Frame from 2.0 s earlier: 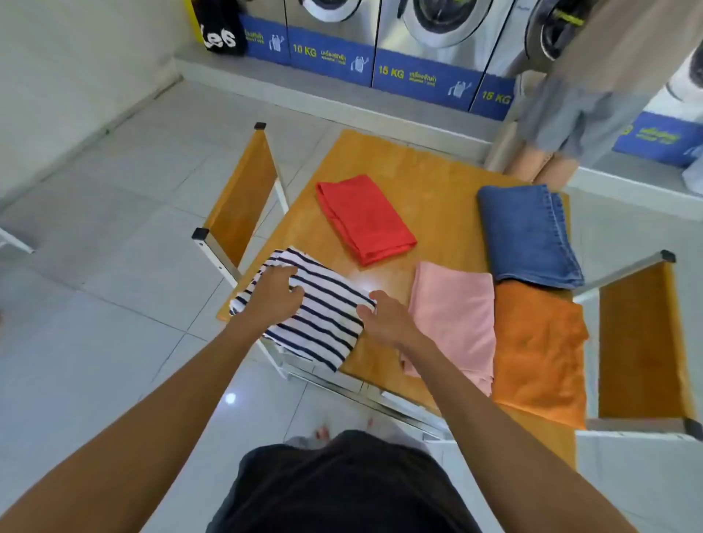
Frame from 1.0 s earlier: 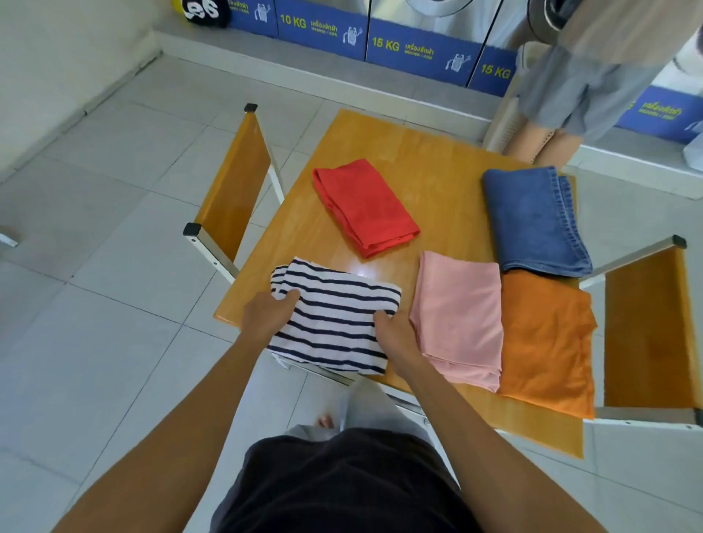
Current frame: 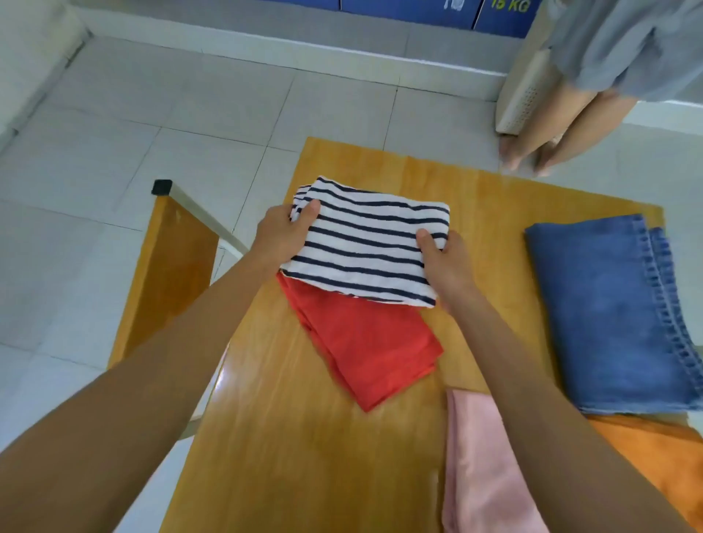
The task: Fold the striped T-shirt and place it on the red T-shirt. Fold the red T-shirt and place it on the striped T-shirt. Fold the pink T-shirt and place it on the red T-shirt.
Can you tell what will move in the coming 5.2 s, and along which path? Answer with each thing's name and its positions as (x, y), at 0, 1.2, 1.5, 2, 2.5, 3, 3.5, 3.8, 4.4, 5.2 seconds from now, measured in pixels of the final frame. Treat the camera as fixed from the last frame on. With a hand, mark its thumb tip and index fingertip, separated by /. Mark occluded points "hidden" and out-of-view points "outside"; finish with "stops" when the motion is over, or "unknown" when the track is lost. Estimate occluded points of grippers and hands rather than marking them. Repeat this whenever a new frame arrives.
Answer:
black and white striped T-shirt: (368, 243) (369, 179) stops
red T-shirt: (368, 341) (367, 325) (346, 363) (342, 279) stops
pink T-shirt: (483, 467) (483, 467) (483, 467) (483, 467) (483, 467) (483, 467) (512, 505) (458, 490) (319, 382) (316, 385)
left hand: (319, 199)/(316, 223) (319, 260)/(314, 259) (306, 312)/(289, 321) (288, 243)/(282, 255) (291, 249)/(277, 257) (382, 341)/(382, 314) (515, 450)/(496, 402) (452, 434)/(423, 417) (258, 354)/(254, 363) (272, 385)/(264, 348)
right hand: (422, 228)/(425, 231) (434, 339)/(448, 341) (398, 357)/(436, 367) (393, 260)/(422, 256) (387, 260)/(418, 257) (453, 365)/(458, 358) outside outside (382, 374)/(403, 378) (392, 405)/(410, 390)

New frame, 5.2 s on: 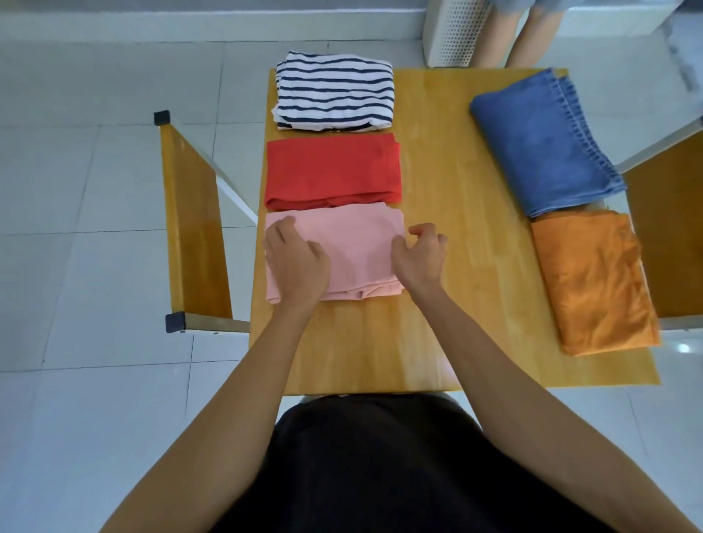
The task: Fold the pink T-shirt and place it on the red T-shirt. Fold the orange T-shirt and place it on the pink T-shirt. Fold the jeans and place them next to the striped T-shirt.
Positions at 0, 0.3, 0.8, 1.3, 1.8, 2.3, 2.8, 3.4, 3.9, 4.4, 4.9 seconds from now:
orange T-shirt: (594, 280) (594, 280) (594, 280) (584, 297) (502, 319) (363, 341) (337, 338) (338, 338) (339, 355) stops
left hand: (306, 244)/(292, 220) (396, 250)/(401, 231) (568, 251)/(580, 239) (589, 251)/(547, 228) (477, 297)/(453, 301) (302, 338)/(294, 334) (267, 325)/(260, 333) (272, 303)/(270, 289) (408, 226)/(412, 214) (490, 169)/(488, 161) (516, 100)/(496, 107)
right hand: (401, 238)/(412, 230) (456, 259)/(460, 254) (630, 322)/(630, 319) (638, 321)/(639, 346) (574, 296)/(574, 310) (423, 316)/(435, 335) (390, 320)/(402, 340) (414, 314)/(412, 312) (494, 250)/(486, 252) (568, 201)/(587, 207) (556, 176)/(579, 193)

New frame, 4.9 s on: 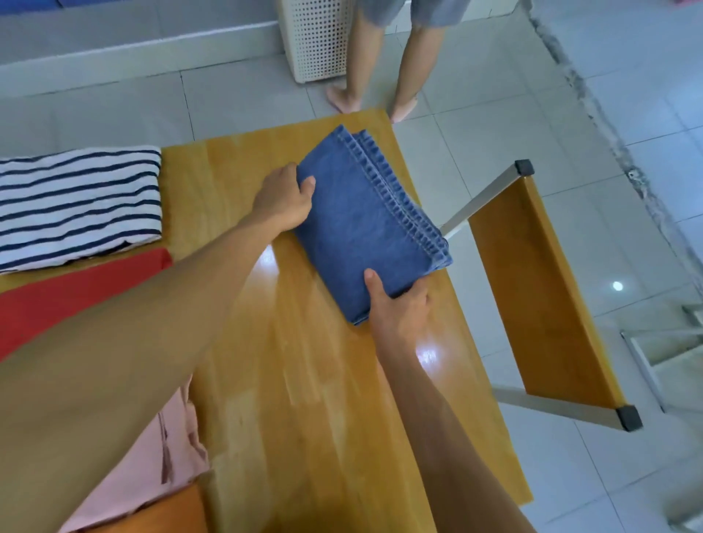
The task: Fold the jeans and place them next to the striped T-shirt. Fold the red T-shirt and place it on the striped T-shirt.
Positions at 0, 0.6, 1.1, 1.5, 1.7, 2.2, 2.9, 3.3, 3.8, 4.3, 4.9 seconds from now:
red T-shirt: (68, 291) (68, 291) (68, 291) (68, 291) (68, 291) (68, 291) (85, 322) (89, 327) (10, 240) (83, 198) (62, 250)
pink T-shirt: (148, 462) (148, 462) (148, 462) (148, 462) (148, 462) (148, 462) (148, 462) (148, 462) (148, 462) (148, 462) (70, 454)
blue jeans: (368, 222) (284, 231) (247, 171) (247, 170) (244, 170) (238, 172) stops
left hand: (309, 175)/(297, 180) (187, 218)/(193, 232) (162, 180)/(167, 204) (166, 178)/(168, 202) (174, 199)/(170, 198) (82, 348)/(71, 329) outside outside outside outside/(1, 216) outside
right hand: (368, 270)/(410, 271) (339, 201)/(343, 218) (292, 147)/(304, 151) (290, 145)/(307, 153) (289, 145)/(305, 156) (303, 214)/(327, 198) (135, 281)/(174, 273) (131, 289)/(172, 287) (58, 192)/(101, 168) (120, 168)/(154, 157) (132, 358)/(182, 354)

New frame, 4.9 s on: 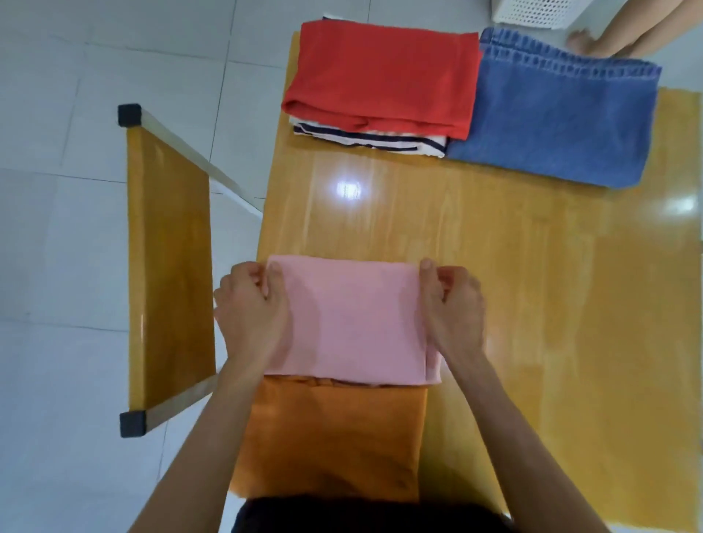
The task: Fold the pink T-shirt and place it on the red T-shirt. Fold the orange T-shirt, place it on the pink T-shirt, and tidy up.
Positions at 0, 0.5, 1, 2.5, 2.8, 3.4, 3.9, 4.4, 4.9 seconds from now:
pink T-shirt: (351, 320) (352, 293) (396, 40) (387, 95) stops
orange T-shirt: (332, 440) (332, 440) (332, 440) (332, 440) (332, 440) (341, 409) (365, 372) (355, 310) (388, 23)
left hand: (271, 264)/(264, 268) (281, 244)/(280, 268) outside (302, 268)/(300, 269) (282, 350)/(276, 344) (287, 418)/(253, 403) (304, 369)/(278, 364) (278, 272)/(273, 276) outside
right hand: (427, 261)/(436, 272) (409, 261)/(429, 273) outside/(495, 37) (426, 249)/(447, 234) (423, 351)/(432, 339) (401, 422)/(430, 408) (439, 377)/(467, 374) (434, 280)/(443, 278) outside

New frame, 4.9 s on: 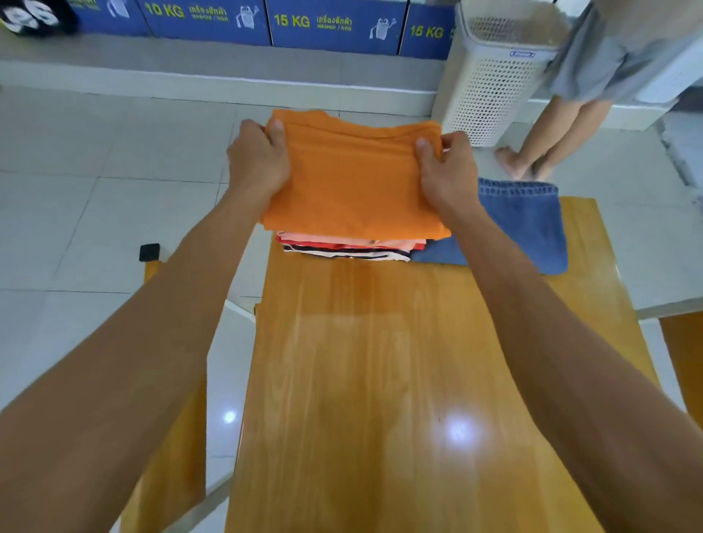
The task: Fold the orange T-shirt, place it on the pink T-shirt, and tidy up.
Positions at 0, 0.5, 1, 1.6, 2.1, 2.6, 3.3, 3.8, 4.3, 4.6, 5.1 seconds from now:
orange T-shirt: (354, 178) (356, 190) (355, 189) (361, 193) (357, 194) (352, 195) (351, 200) (355, 195) stops
left hand: (273, 116)/(264, 132) (290, 150)/(287, 168) (288, 137)/(288, 119) (344, 165)/(336, 144) (303, 156)/(281, 153) (291, 172)/(289, 190) (336, 174)/(332, 154) (331, 144)/(327, 144) (332, 133)/(312, 163) (311, 140)/(304, 157) (285, 140)/(280, 145)
right hand: (427, 137)/(436, 143) (422, 150)/(430, 157) (412, 145)/(432, 139) (384, 166)/(394, 149) (420, 168)/(434, 178) (403, 166)/(411, 186) (363, 176)/(377, 154) (381, 153)/(376, 152) (385, 145)/(386, 150) (396, 148)/(397, 150) (402, 139)/(399, 139)

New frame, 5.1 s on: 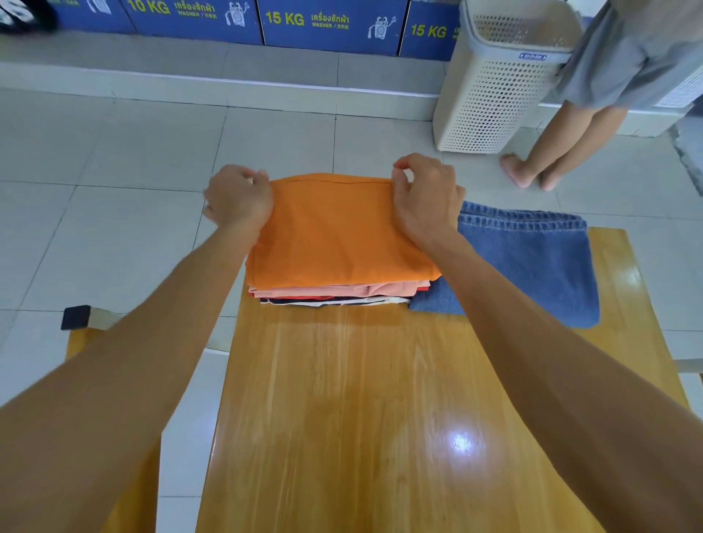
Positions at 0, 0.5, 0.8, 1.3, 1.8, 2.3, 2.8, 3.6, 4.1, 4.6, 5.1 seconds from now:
left hand: (256, 167)/(253, 172) (313, 202)/(307, 176) (309, 205)/(305, 180) (309, 207)/(305, 181) (258, 210)/(256, 225) (260, 207)/(259, 224) (279, 172)/(273, 197) (329, 209)/(322, 182) (330, 214)/(318, 183) (287, 166)/(263, 156) (275, 181)/(273, 184)
right hand: (400, 167)/(397, 166) (351, 208)/(367, 179) (351, 208)/(366, 181) (376, 219)/(390, 186) (420, 207)/(434, 219) (420, 194)/(434, 211) (416, 179)/(420, 194) (359, 207)/(370, 180) (360, 213)/(372, 184) (409, 181)/(429, 176) (396, 192)/(402, 176)

